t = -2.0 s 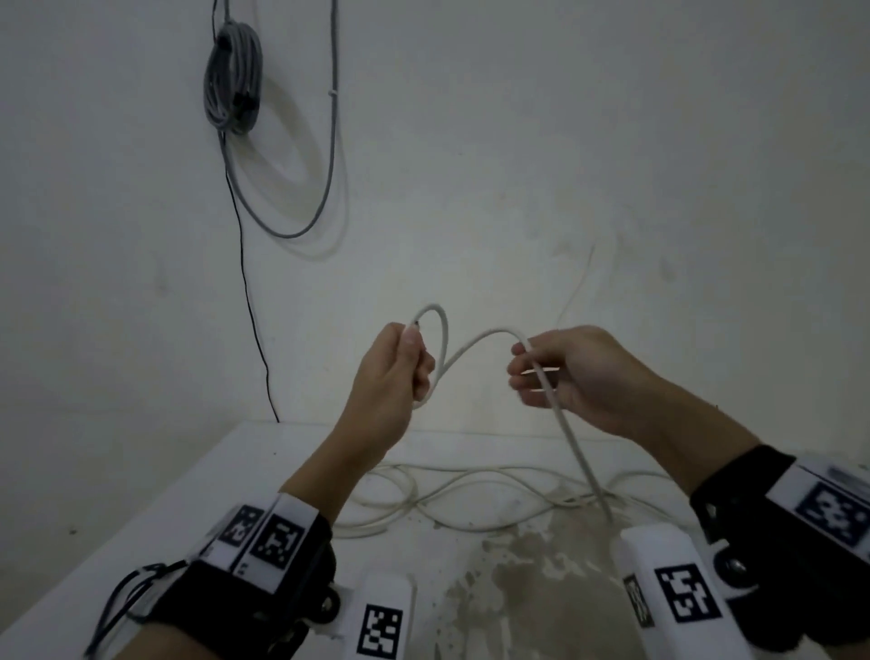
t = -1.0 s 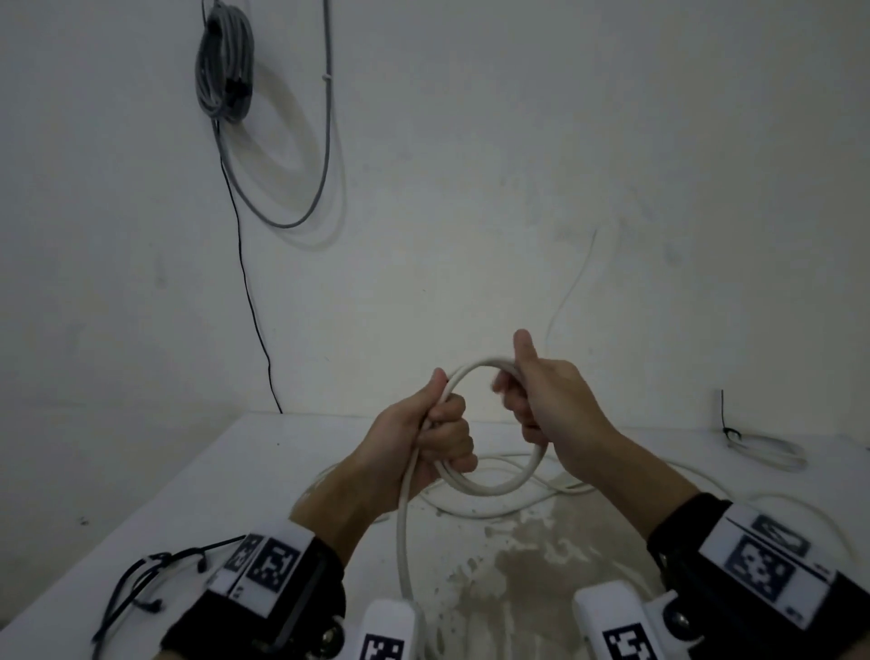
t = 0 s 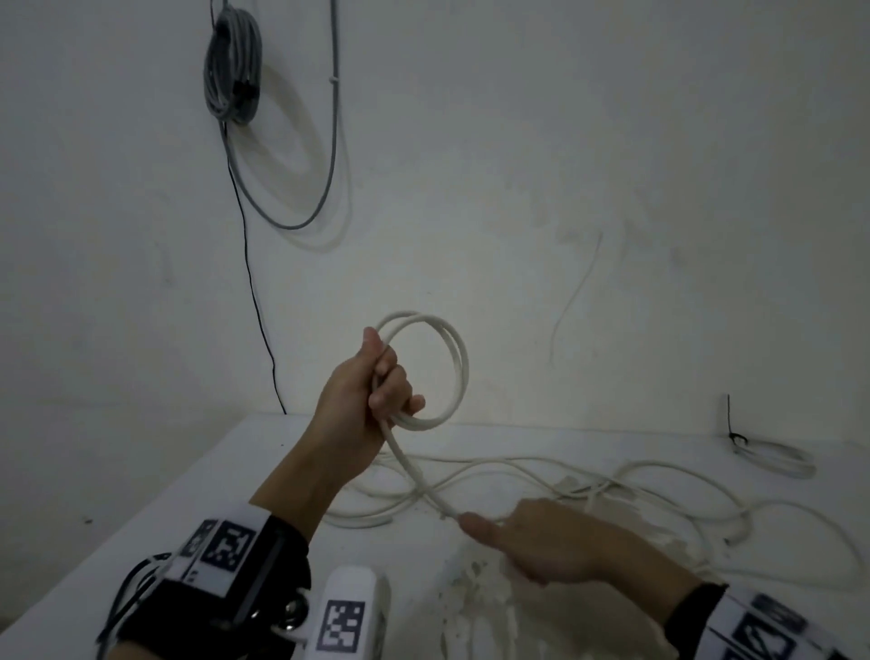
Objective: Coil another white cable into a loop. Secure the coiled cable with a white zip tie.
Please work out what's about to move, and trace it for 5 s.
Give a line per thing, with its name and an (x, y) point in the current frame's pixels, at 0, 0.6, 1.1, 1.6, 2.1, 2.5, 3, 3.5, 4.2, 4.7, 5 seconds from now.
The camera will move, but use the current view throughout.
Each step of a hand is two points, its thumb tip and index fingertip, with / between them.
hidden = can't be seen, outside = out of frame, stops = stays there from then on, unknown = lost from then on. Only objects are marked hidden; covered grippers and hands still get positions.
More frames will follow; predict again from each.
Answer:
white cable: (421, 374) (479, 432) (453, 416) (482, 470) (495, 494) (487, 457) (480, 495) (425, 567) (443, 511) (336, 550) outside
left hand: (375, 325)/(384, 372) (476, 434)/(454, 480) (467, 404)/(493, 457) (453, 408)/(470, 436) (457, 438)/(455, 475) (440, 401)/(439, 456) (442, 438)/(429, 475) (455, 419)/(442, 494) (437, 416)/(449, 469) (337, 455)/(317, 505) (213, 561)/(161, 618)
right hand: (453, 514)/(518, 580) (541, 423)/(534, 439) (444, 455)/(446, 442) (496, 405)/(485, 398) (506, 417)/(520, 457) (529, 400)/(516, 441) (514, 413)/(495, 423) (430, 495)/(422, 488) (450, 449)/(455, 467) (355, 479)/(359, 502) (264, 535)/(253, 554)

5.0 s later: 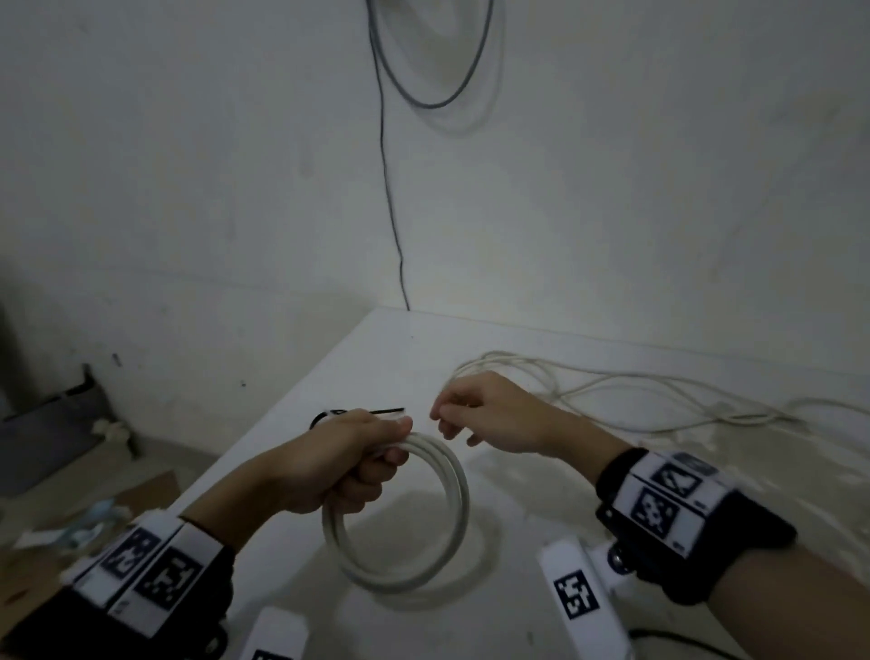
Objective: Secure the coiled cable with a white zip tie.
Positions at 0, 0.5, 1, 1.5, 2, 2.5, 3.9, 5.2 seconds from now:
white cable: (397, 513) (349, 548) (419, 530) (515, 458) (635, 430) (637, 449) (687, 399) (693, 397)
white zip tie: hidden (390, 429) (433, 417) (578, 391) (700, 344) (703, 393) (755, 331) (731, 361)
black zip tie: (374, 412) (374, 412) (413, 421) (436, 431) stops
left hand: (411, 417)/(384, 453) (372, 448)/(340, 487) (438, 438)/(417, 474) (500, 380)/(502, 419) (617, 357)/(623, 404) (634, 363)/(637, 420) (687, 326)/(708, 355) (705, 376)/(681, 397)
right hand: (440, 405)/(430, 419) (390, 444)/(383, 442) (443, 415)/(438, 426) (568, 356)/(570, 368) (645, 413)/(655, 402) (649, 407)/(652, 403) (727, 343)/(771, 371) (702, 362)/(693, 365)

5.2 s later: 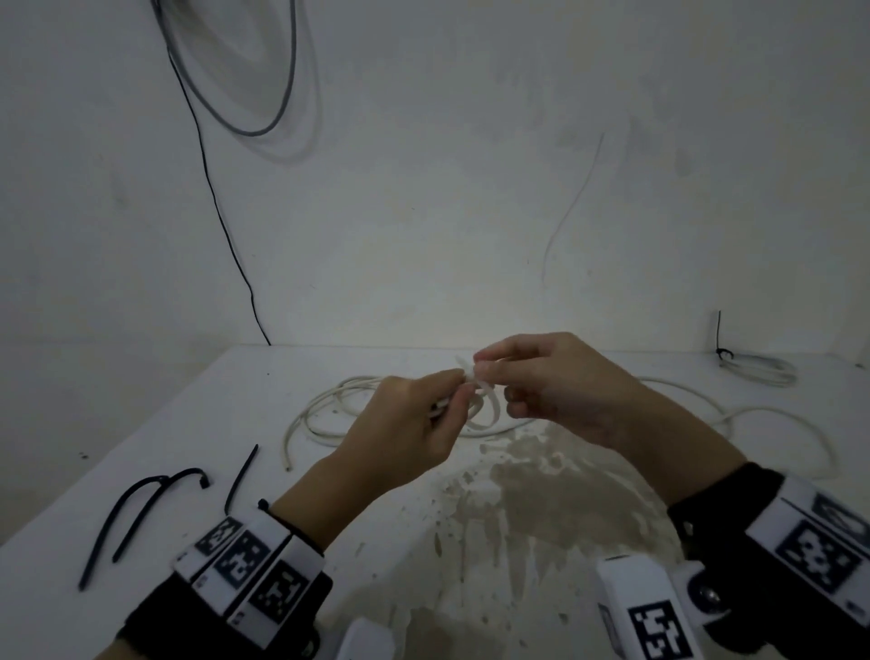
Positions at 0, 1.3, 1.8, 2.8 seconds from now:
white cable: (469, 406) (463, 433) (473, 422) (467, 414)
white zip tie: (469, 372) (489, 363) (505, 341) (459, 338)
left hand: (471, 385)/(464, 406) (480, 374)/(501, 378) (496, 358)/(512, 369) (421, 311)/(456, 367)
right hand: (471, 372)/(471, 374) (508, 296)/(499, 307) (543, 307)/(527, 283) (480, 342)/(483, 381)

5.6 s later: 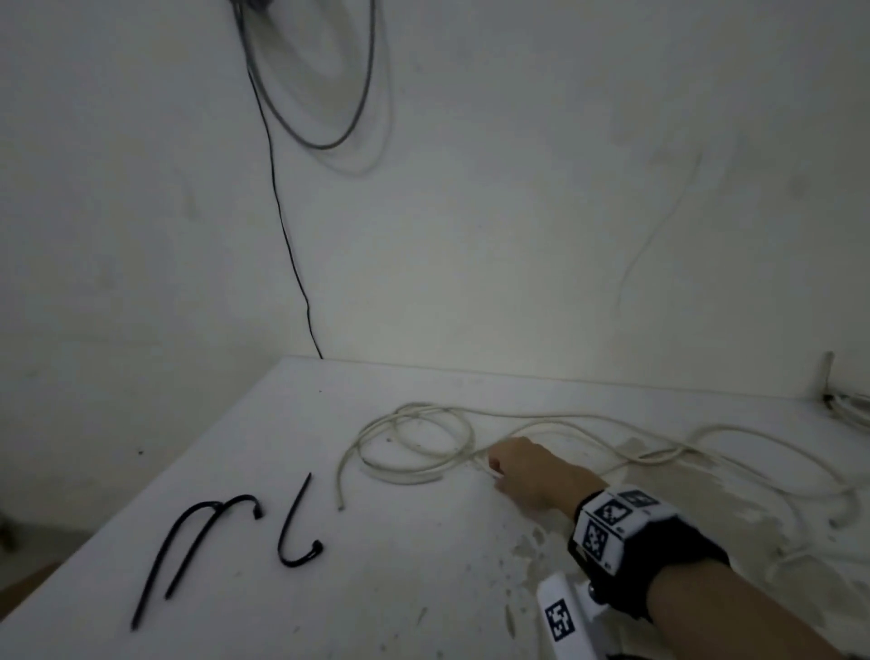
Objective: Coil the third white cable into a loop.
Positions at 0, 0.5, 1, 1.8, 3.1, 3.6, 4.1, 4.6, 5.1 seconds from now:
white cable: hidden hidden (653, 245) (579, 341) (498, 377) (613, 494) (627, 478) (637, 451) (628, 417)

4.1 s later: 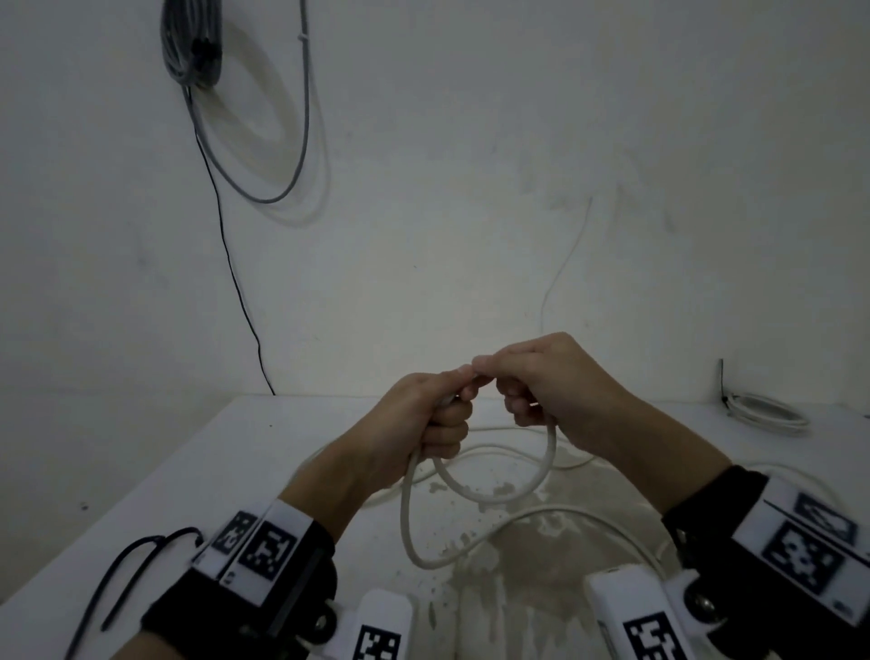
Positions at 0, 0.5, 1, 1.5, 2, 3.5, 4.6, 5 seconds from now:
white cable: (487, 463) (488, 439) (483, 414) (395, 339) (419, 369) (473, 415) (388, 389) (406, 460)
left hand: (471, 364)/(463, 397) (465, 342)/(472, 379) (448, 332)/(427, 370) (326, 269)/(309, 327) (380, 314)/(371, 374) (427, 357)/(414, 400) (351, 325)/(319, 376) (428, 408)/(387, 453)
right hand: (474, 362)/(473, 387) (476, 343)/(485, 369) (503, 323)/(477, 373) (473, 471)/(536, 504) (526, 319)/(516, 327) (483, 325)/(470, 362) (475, 473)/(534, 482) (531, 402)/(562, 414)

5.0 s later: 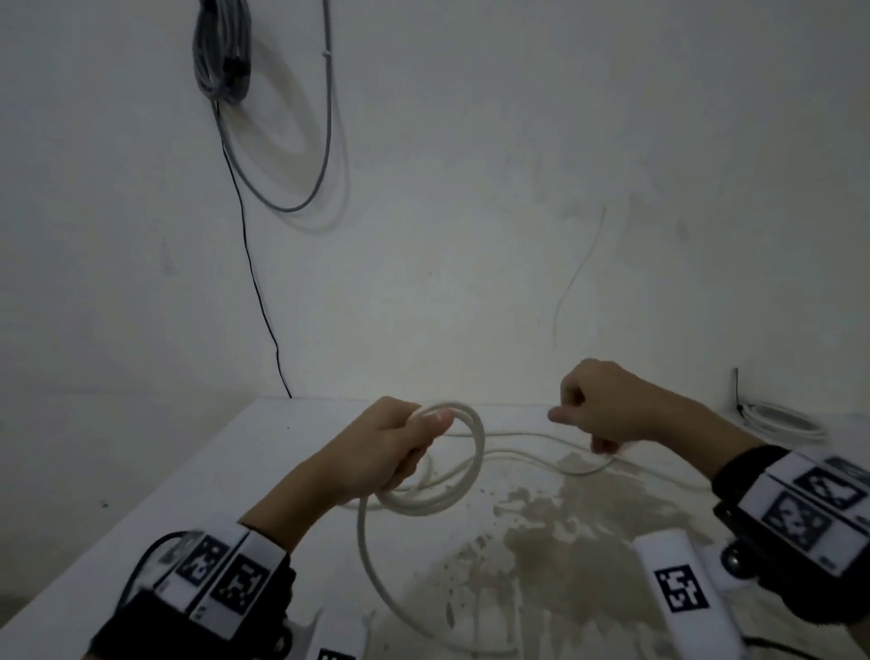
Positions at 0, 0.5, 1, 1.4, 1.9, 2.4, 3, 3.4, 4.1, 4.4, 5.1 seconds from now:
white cable: (430, 460) (436, 364) (470, 422) (467, 461) (484, 502) (493, 523) (473, 511) (432, 504) (413, 457) (426, 479) (441, 494)
left hand: (451, 410)/(412, 452) (413, 323)/(417, 380) (431, 358)/(404, 407) (452, 382)/(416, 423) (469, 416)/(442, 449) (478, 442)/(468, 465) (457, 412)/(459, 458) (442, 433)/(425, 453) (356, 392)/(368, 453) (391, 406)/(349, 453) (430, 438)/(443, 391)
right hand: (548, 406)/(579, 419) (451, 426)/(419, 461) (510, 386)/(485, 374) (490, 391)/(462, 399) (498, 426)/(491, 465) (505, 445)/(504, 473) (474, 423)/(476, 461) (443, 423)/(433, 463) (447, 392)/(432, 420) (448, 420)/(434, 447) (442, 428)/(448, 465)

